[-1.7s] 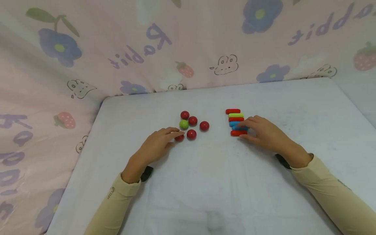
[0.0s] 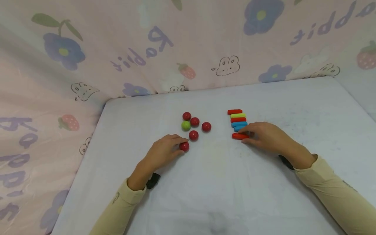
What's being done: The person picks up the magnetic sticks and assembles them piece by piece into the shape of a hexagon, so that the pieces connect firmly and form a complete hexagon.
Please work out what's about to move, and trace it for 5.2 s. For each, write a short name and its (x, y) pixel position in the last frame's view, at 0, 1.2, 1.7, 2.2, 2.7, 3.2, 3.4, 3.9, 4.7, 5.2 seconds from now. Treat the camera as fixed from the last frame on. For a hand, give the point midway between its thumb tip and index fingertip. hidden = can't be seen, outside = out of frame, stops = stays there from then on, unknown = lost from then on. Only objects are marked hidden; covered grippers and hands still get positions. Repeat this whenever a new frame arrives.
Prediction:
red magnetic ball: (184, 147) (192, 151) stops
red magnetic stick: (240, 136) (240, 136) (241, 137) (235, 137) (228, 140) (218, 143) (214, 144) (206, 147) (203, 149) (203, 150)
left hand: (187, 148) (194, 153) stops
right hand: (245, 139) (244, 138) (245, 138) (240, 139) (232, 143) (220, 146) (216, 147) (209, 150) (206, 153) (206, 154)

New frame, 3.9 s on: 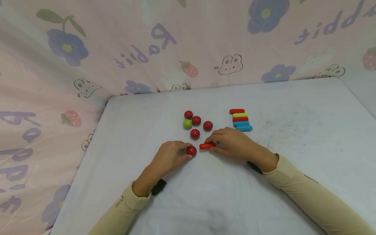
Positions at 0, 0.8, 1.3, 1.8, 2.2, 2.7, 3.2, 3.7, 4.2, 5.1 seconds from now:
right hand: (210, 149) (207, 152) (207, 153) (207, 153) (209, 152) (221, 140) (218, 129) (213, 125) (208, 127) (210, 128)

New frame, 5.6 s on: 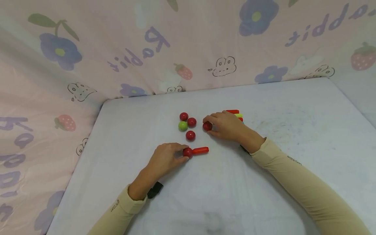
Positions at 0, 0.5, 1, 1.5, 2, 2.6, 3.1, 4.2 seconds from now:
red magnetic ball: (207, 126) (208, 126) (207, 126) (209, 128) (210, 128) (209, 131) (211, 134) (213, 141)
right hand: (208, 128) (208, 127) (208, 128) (210, 129) (212, 129) (211, 132) (212, 135) (215, 144)

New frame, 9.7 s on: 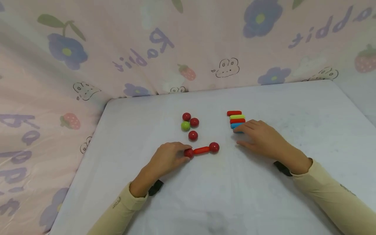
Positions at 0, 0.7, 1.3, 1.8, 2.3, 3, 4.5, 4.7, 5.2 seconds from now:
red magnetic ball: (189, 153) (186, 157) (186, 157) (186, 157) (186, 157) (184, 157) (173, 152) hidden hidden
red magnetic stick: (201, 151) (197, 150) (197, 150) (196, 149) (196, 149) (194, 150) (186, 151) (181, 152) (176, 153)
red magnetic ball: (214, 148) (207, 143) (206, 142) (205, 141) (205, 141) (204, 143) (198, 149) (194, 150) (185, 153)
blue magnetic stick: (239, 131) (242, 132) (239, 134) (229, 137) (220, 140) (217, 142) (211, 148) (207, 149) (198, 150)
left hand: (191, 155) (189, 160) (188, 161) (188, 160) (188, 160) (186, 160) (183, 154) (187, 153) (188, 154)
right hand: (239, 140) (245, 136) (241, 137) (230, 139) (222, 144) (220, 145) (214, 151) (209, 152) (200, 153)

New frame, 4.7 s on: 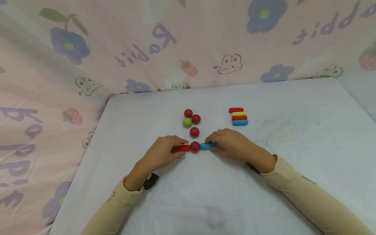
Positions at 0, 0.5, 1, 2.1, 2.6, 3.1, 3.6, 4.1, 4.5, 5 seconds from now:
red magnetic ball: (195, 147) (186, 149) stops
blue magnetic stick: (208, 146) (199, 147) stops
red magnetic ball: (194, 132) (194, 132) (194, 132) (195, 133) (198, 133) (207, 134) (210, 136) (212, 137) (212, 139) (210, 143)
right hand: (211, 149) (201, 150) (208, 137) (196, 136) (198, 137) (207, 136) (212, 138) (213, 140) (213, 143) (211, 147)

